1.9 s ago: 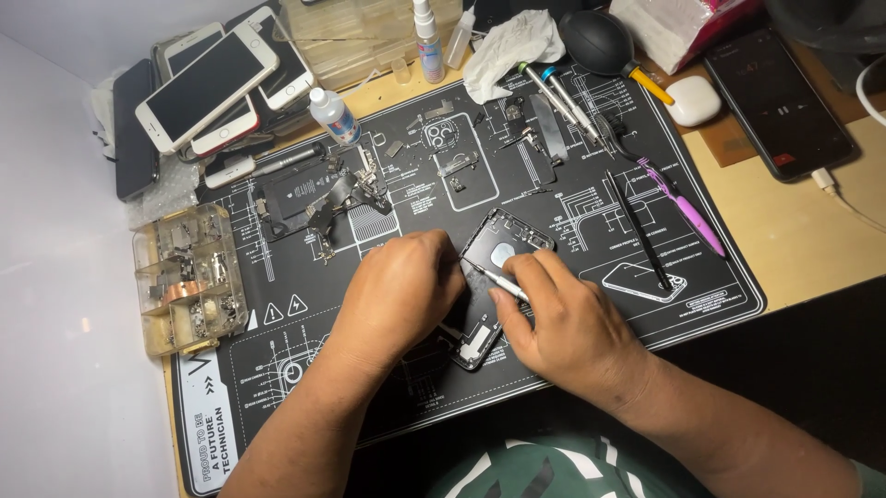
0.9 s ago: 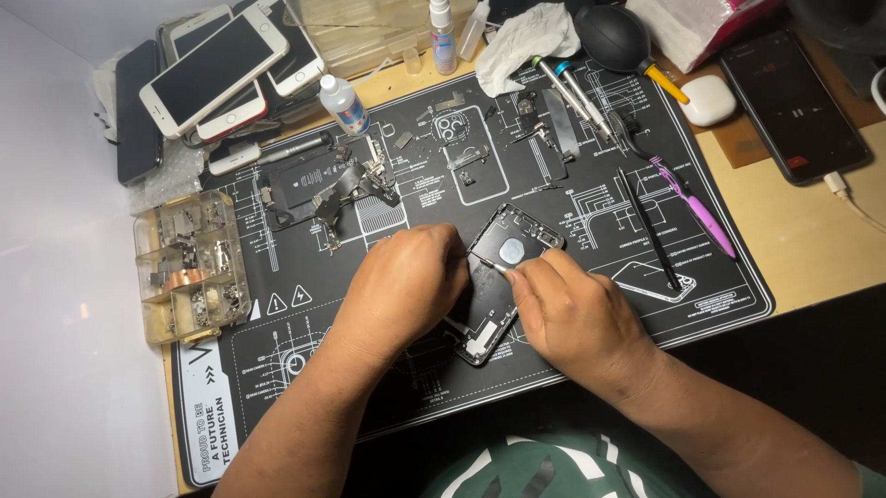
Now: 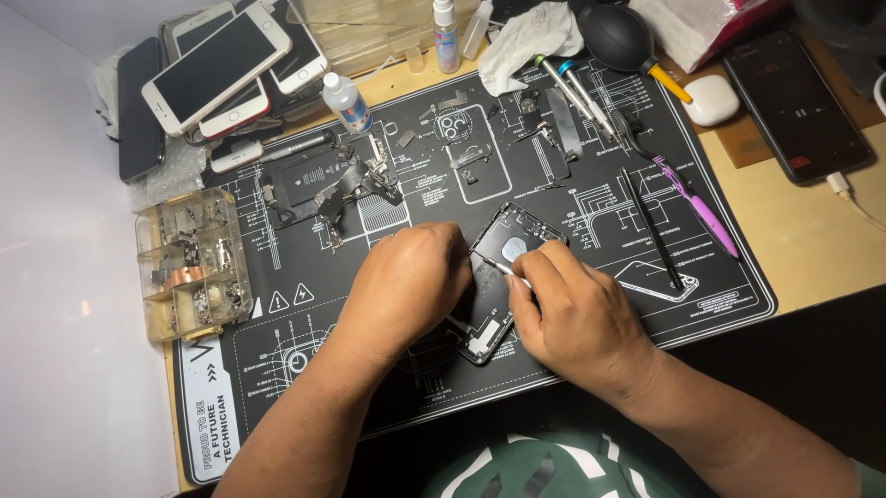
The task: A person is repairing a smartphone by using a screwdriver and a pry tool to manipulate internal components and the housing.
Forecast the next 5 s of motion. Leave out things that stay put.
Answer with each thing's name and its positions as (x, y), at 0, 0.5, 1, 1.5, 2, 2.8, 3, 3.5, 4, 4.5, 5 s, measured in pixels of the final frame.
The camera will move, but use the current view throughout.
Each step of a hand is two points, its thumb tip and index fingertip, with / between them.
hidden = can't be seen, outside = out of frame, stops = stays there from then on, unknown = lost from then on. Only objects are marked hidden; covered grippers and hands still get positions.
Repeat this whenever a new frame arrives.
silver precision screwdriver: (514, 275) (509, 271) (507, 269) (511, 274) (524, 276) (464, 169) (470, 182) (472, 183) (465, 183) stops
black open phone housing: (500, 282) (499, 283) (499, 282) (499, 283) (494, 283) (481, 287) stops
left hand: (453, 259)/(454, 258) (452, 259)/(453, 261) (451, 259)/(455, 259) (454, 262)/(453, 258) (446, 278)/(450, 264) (332, 160)/(335, 153) (341, 162)/(347, 158) (359, 166)/(362, 164) (397, 199)/(395, 171) (404, 201)/(407, 188) (408, 198)/(408, 191)
right hand: (513, 276)/(517, 273) (513, 269)/(520, 274) (512, 271)/(521, 277) (509, 275)/(513, 272) (511, 279)/(515, 270) (459, 173)/(454, 166) (466, 187)/(464, 179) (473, 187)/(468, 182) (475, 184)/(468, 182) stops

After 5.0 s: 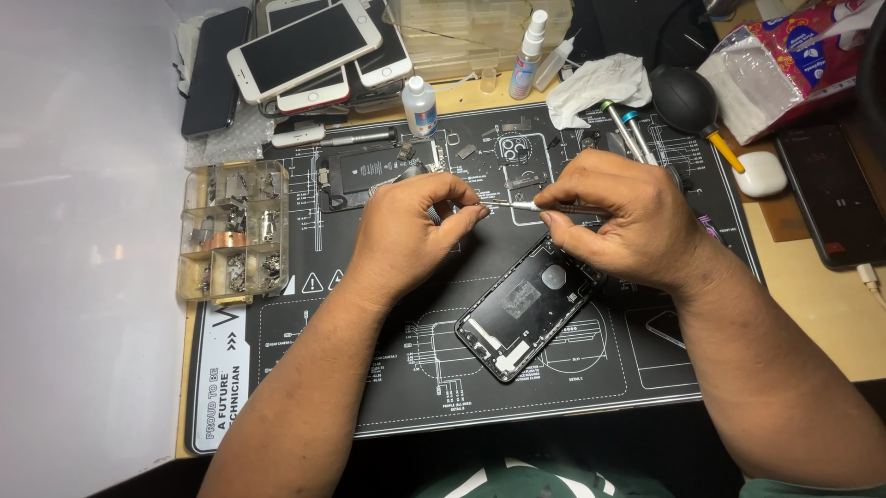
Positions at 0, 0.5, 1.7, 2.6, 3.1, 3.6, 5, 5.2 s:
silver precision screwdriver: (534, 206) (533, 207) (557, 317) (549, 314) (548, 314) (548, 313) (547, 315) (541, 308)
left hand: (474, 208)/(477, 202) (474, 208)/(477, 202) (476, 293)/(488, 282) stops
right hand: (546, 209)/(535, 205) (544, 210)/(533, 208) (560, 322)/(562, 325) (553, 318)/(553, 318) (554, 320)/(553, 321) (552, 318)/(554, 318) (539, 325)/(552, 312) (549, 311)/(550, 316)

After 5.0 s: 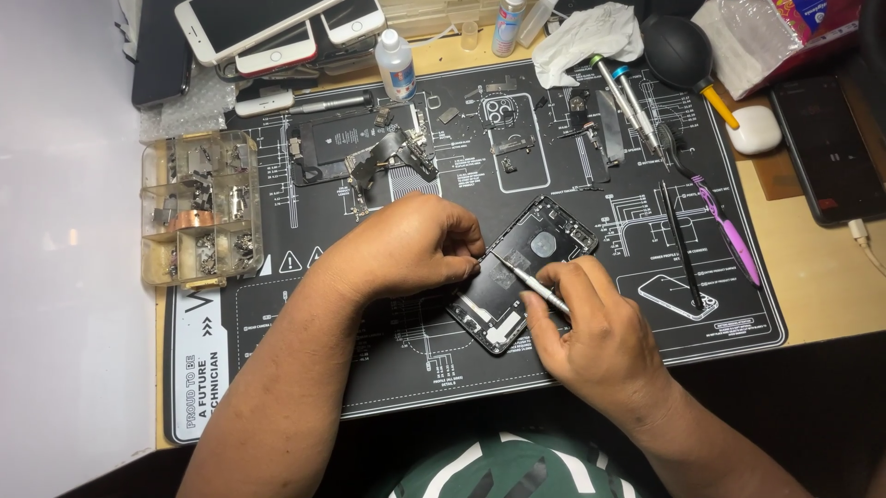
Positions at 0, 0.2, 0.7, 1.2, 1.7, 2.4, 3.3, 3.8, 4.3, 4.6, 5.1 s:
silver precision screwdriver: (537, 286) (531, 279) (535, 282) (537, 285) (538, 283) (551, 277) (549, 267) stops
left hand: (463, 266)/(474, 263) (466, 267)/(473, 261) (465, 267)/(472, 262) (465, 269)/(472, 262) (465, 267)/(470, 263) (475, 267)/(476, 256) (493, 245)/(497, 236) stops
right hand: (530, 297)/(543, 282) (539, 282)/(540, 287) (530, 288)/(539, 286) (522, 295)/(539, 281) (533, 284)/(540, 286) (547, 281)/(549, 275) (548, 269)/(552, 268) (532, 277)/(549, 265) (539, 276)/(554, 270) (544, 275)/(557, 274) (547, 270)/(556, 271)

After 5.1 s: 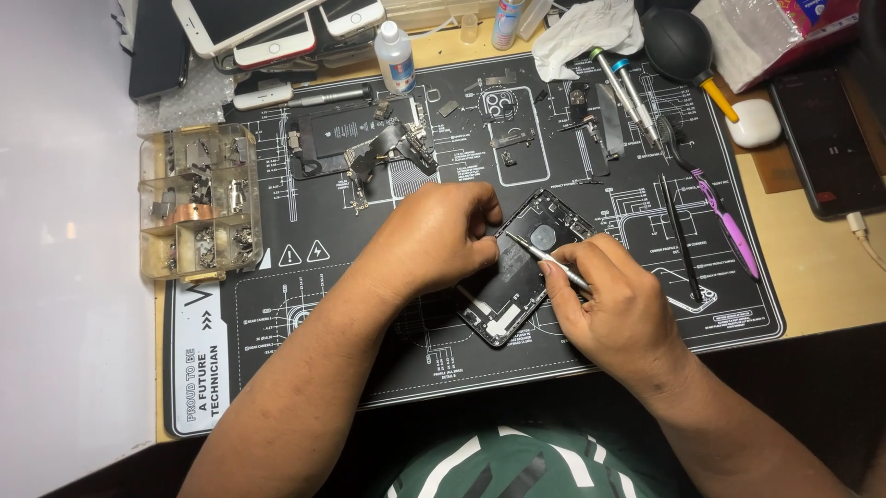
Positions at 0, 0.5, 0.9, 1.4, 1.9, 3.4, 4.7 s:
silver precision screwdriver: (550, 260) (548, 255) (520, 219) (503, 197) (520, 188) (515, 175) (515, 184)
left hand: (495, 243)/(491, 226) (484, 222)/(487, 207) (432, 182)/(434, 173) (428, 189)/(433, 180) (439, 215)/(448, 190) (379, 123)/(379, 123) (458, 171)/(457, 166)
right hand: (548, 263)/(556, 263) (547, 254)/(554, 257) (521, 223)/(531, 216) (504, 199)/(512, 196) (518, 187)/(524, 187) (506, 173)/(520, 178) (508, 188)/(520, 183)

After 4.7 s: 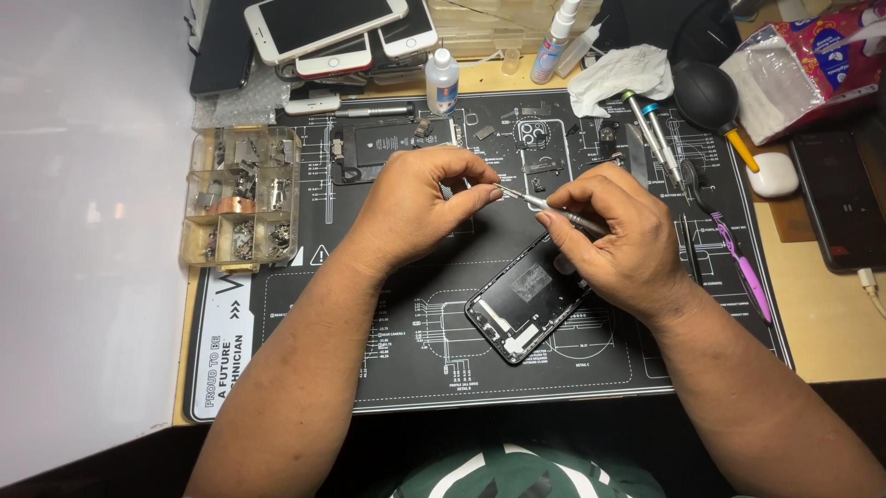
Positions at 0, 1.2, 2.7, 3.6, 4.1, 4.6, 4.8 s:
silver precision screwdriver: (550, 209) (549, 212) (567, 209) (571, 284) stops
left hand: (497, 192)/(495, 187) (488, 188)/(497, 180) (482, 188)/(491, 179) (503, 271)/(510, 260) (505, 271)/(517, 254) (502, 271)/(522, 244) (503, 272)/(523, 243)
right hand: (543, 212)/(555, 209) (549, 213)/(552, 205) (567, 216)/(572, 206) (571, 287)/(577, 286) (569, 286)/(576, 284) (567, 287)/(572, 287) (568, 286)/(568, 285)

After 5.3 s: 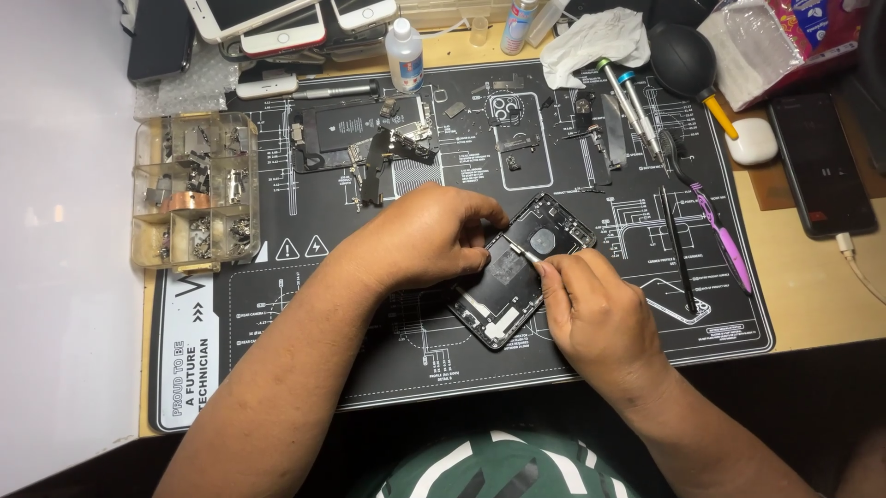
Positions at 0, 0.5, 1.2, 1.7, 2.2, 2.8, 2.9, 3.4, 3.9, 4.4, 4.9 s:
silver precision screwdriver: (541, 264) (544, 268) (535, 260) (541, 266) (542, 266) (535, 259) (536, 259) (545, 265) (550, 261) (556, 174) (565, 154)
left hand: (478, 258)/(500, 227) (478, 257)/(500, 228) (477, 256)/(500, 229) (477, 257)/(500, 232) (478, 257)/(499, 230) (477, 256)/(500, 233) (478, 257)/(501, 232) (484, 257)/(503, 227) (472, 254)/(491, 216) (480, 243)/(493, 214) (486, 232)/(487, 219)
right hand: (542, 267)/(544, 274) (534, 270)/(549, 259) (540, 263)/(544, 272) (535, 267)/(544, 267) (529, 263)/(543, 260) (534, 263)/(541, 267) (532, 262)/(540, 266) (541, 268)/(546, 257) (554, 273)/(552, 261) (557, 181)/(553, 166) (573, 156)/(557, 142)

